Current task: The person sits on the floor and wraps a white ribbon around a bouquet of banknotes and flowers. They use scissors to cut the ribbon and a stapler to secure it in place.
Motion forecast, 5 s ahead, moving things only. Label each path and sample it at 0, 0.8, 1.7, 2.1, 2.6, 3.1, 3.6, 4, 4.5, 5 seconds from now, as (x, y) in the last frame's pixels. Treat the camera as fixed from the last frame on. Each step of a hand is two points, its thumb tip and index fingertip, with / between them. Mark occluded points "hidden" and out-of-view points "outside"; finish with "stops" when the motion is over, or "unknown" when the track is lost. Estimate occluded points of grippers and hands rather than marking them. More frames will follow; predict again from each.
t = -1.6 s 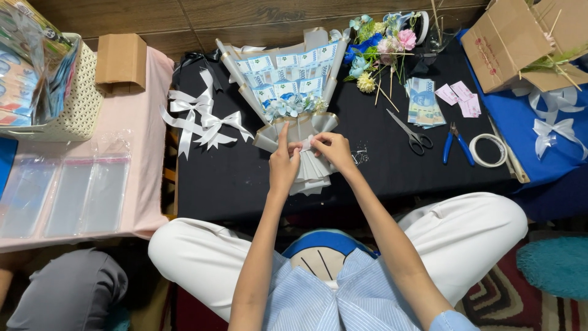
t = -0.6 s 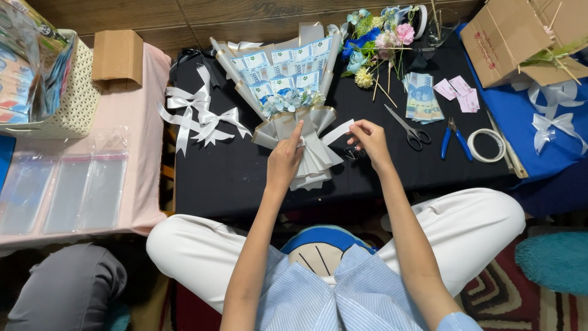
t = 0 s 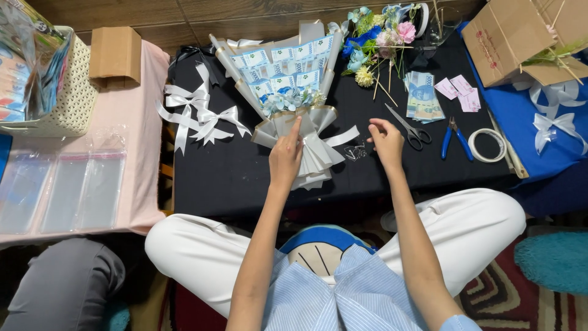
white ribbon strip: (336, 140) (351, 137) (352, 136) (351, 136) (351, 136) (340, 137) (342, 134) stops
right hand: (370, 127)/(370, 122) (320, 142)/(307, 143) (321, 147)/(308, 144) (320, 144)/(309, 144) (320, 144)/(308, 144) (393, 113)/(379, 104) (450, 75)/(444, 70) (427, 39)/(422, 50) (430, 42)/(428, 47) (425, 56)/(422, 57)

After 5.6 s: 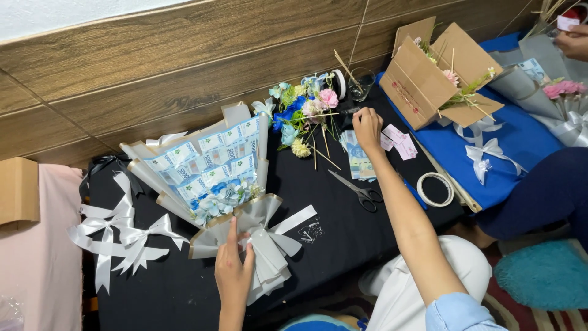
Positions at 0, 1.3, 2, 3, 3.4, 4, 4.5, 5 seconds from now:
banknote and flower bouquet: (221, 188) (218, 194) (214, 195) (214, 197) (212, 199) (214, 204) (216, 214) (220, 202)
white ribbon strip: (288, 223) (279, 233) (283, 234) (298, 221) (298, 222) (256, 239) (289, 222) (287, 217)
left hand: (248, 246)/(233, 218) (247, 246)/(232, 221) (242, 250)/(227, 223) (239, 251)/(232, 223) (241, 254)/(232, 224) (244, 257)/(242, 226) (263, 287)/(255, 264) (235, 263)/(207, 257)
right hand: (356, 115)/(357, 117) (276, 229)/(254, 210) (254, 232)/(247, 228) (256, 229)/(253, 228) (258, 229)/(262, 221) (264, 230)/(279, 226) (309, 212)/(320, 210) (305, 202)/(304, 200)

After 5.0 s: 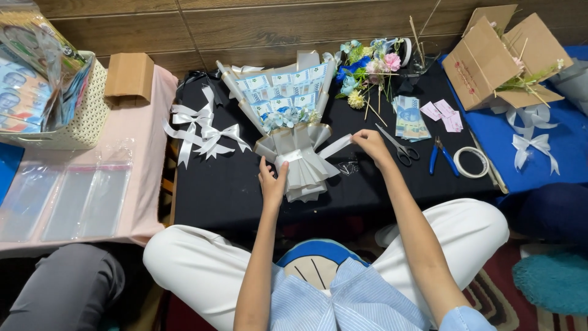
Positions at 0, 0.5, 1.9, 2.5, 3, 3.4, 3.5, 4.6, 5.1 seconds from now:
white ribbon strip: (331, 149) (319, 144) (325, 153) (291, 159) stops
left hand: (287, 161)/(263, 158) (298, 159)/(253, 146) (310, 161)/(262, 142) (310, 162)/(264, 144) (308, 165)/(265, 145) (280, 162)/(248, 155) (280, 162)/(249, 155) (286, 164)/(252, 159) (286, 163)/(252, 158)
right hand: (350, 139)/(349, 139) (324, 137)/(324, 137) (345, 145)/(344, 145) (297, 149)/(302, 150) (291, 157)/(295, 159) (291, 145)/(290, 159) (291, 145)/(290, 159) (304, 160)/(300, 158) (315, 162)/(304, 161)

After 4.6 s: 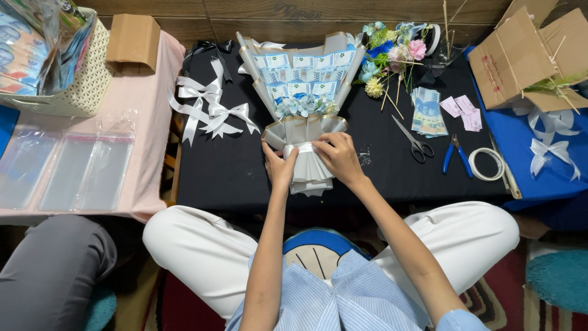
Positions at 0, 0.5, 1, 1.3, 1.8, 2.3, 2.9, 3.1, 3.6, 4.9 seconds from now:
right hand: (317, 148)/(314, 146) (329, 150)/(317, 148) (330, 152)/(316, 149) (353, 144)/(336, 135) (458, 114)/(451, 105) (453, 70)/(445, 65) (435, 63)/(433, 66) (436, 63)/(437, 66) (433, 73)/(432, 77) (434, 83)/(431, 84)

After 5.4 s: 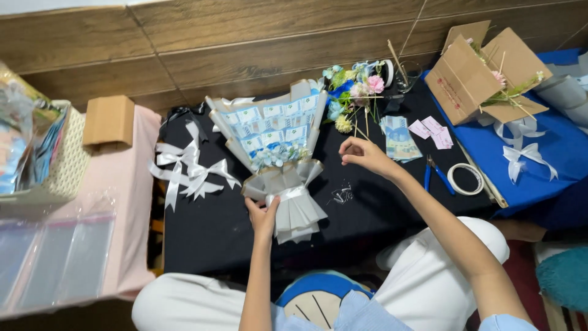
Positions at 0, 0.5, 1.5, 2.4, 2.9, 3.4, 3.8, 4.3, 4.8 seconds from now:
white ribbon strip: (289, 194) (280, 197) (273, 200) (272, 200) (270, 199) (270, 200) (279, 197) (275, 198) (274, 199)
left hand: (278, 197)/(247, 198) (278, 197)/(247, 197) (270, 203)/(239, 199) (272, 196)/(238, 196) (274, 198)/(238, 195) (273, 197)/(238, 195) (263, 199)/(238, 199) (271, 202)/(240, 197) (269, 201)/(240, 197)
right hand: (339, 159)/(337, 153) (290, 195)/(274, 185) (283, 197)/(266, 188) (282, 195)/(260, 181) (281, 195)/(258, 182) (281, 194)/(257, 183) (294, 190)/(287, 187) (284, 195)/(279, 193) (281, 191)/(280, 192)

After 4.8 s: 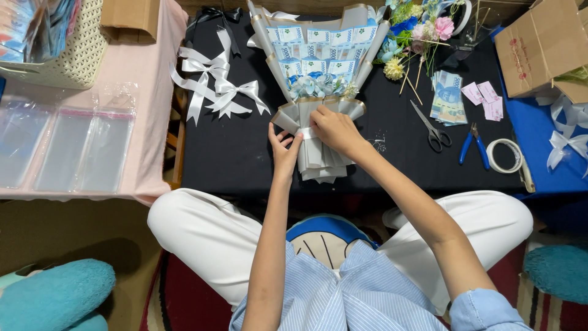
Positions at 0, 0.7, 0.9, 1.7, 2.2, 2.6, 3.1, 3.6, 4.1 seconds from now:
right hand: (318, 126)/(317, 126) (319, 131)/(316, 129) (314, 132)/(315, 129) (313, 132)/(313, 131) (312, 134)/(311, 132) (309, 132)/(309, 133) stops

